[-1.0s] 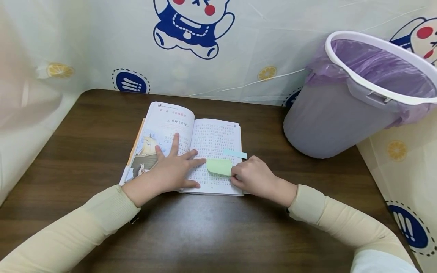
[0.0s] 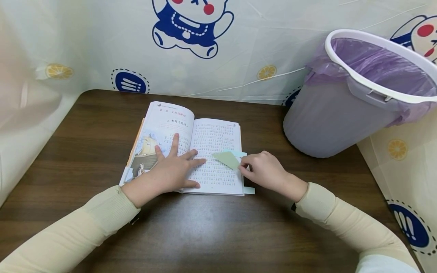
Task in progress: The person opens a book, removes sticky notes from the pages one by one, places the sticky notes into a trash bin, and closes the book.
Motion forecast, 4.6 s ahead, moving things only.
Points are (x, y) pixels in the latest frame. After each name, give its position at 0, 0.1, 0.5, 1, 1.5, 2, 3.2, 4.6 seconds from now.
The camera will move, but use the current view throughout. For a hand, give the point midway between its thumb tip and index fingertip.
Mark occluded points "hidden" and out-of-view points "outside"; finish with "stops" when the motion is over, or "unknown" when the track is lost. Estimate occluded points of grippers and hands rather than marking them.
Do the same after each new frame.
green square sticky note: (227, 159) (228, 159) (230, 158) (240, 150) (243, 145) (252, 131) (307, 68) (397, 53)
right hand: (235, 169) (236, 169) (237, 167) (244, 161) (250, 154) (259, 143) (320, 82) (407, 60)

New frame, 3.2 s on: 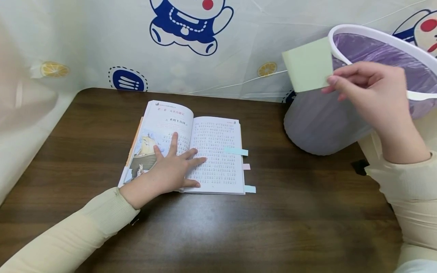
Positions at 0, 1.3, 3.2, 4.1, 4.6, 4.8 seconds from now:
green square sticky note: (309, 65) (401, 49) hidden hidden hidden hidden
right hand: (322, 79) (411, 56) (316, 70) (239, 143) (236, 157) (235, 159)

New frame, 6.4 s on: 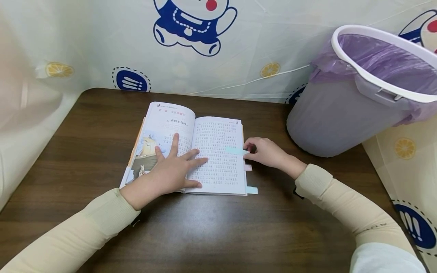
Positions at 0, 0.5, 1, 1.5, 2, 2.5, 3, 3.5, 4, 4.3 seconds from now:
light blue sticky strip: (237, 152) (237, 152) (238, 152) (238, 153) (240, 155) (250, 139) (268, 117) (296, 89) (351, 56) (393, 45)
right hand: (238, 154) (238, 154) (239, 156) (239, 158) (242, 159) (252, 144) (270, 126) (299, 99) (353, 68) (391, 58)

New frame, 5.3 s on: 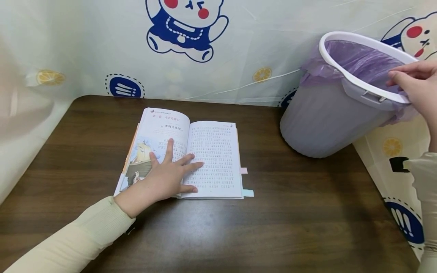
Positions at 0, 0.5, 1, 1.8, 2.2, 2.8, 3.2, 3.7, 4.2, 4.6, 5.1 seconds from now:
pink sticky strip: (244, 171) (244, 171) (244, 171) (244, 171) (244, 171) (242, 168) (239, 160) (224, 149) (206, 139) (209, 145) (221, 155)
right hand: (386, 69) (379, 58) (312, 99) (241, 161) (237, 167) (235, 172) (233, 162) (217, 151) (198, 143) (206, 144) (220, 154)

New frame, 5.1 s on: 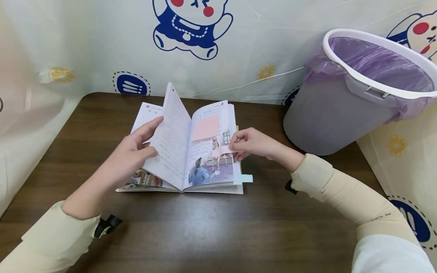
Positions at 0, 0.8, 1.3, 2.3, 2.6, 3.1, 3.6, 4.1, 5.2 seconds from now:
pink sticky strip: (225, 150) (224, 158) (221, 158) (226, 163) (228, 163) (227, 161) (228, 159) (228, 158) (235, 154)
left hand: (153, 131) (135, 145) (189, 152) (200, 164) (203, 168) stops
right hand: (224, 150) (224, 156) (221, 159) (224, 161) (226, 166) (225, 163) (224, 162) (224, 163) (232, 157)

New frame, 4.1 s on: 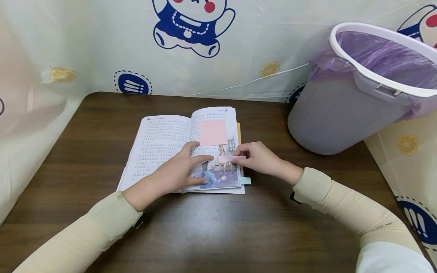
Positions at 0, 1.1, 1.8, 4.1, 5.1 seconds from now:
pink sticky strip: (230, 159) (237, 154) (251, 123) hidden hidden
right hand: (226, 163) (235, 157) (249, 125) (399, 58) (322, 65)

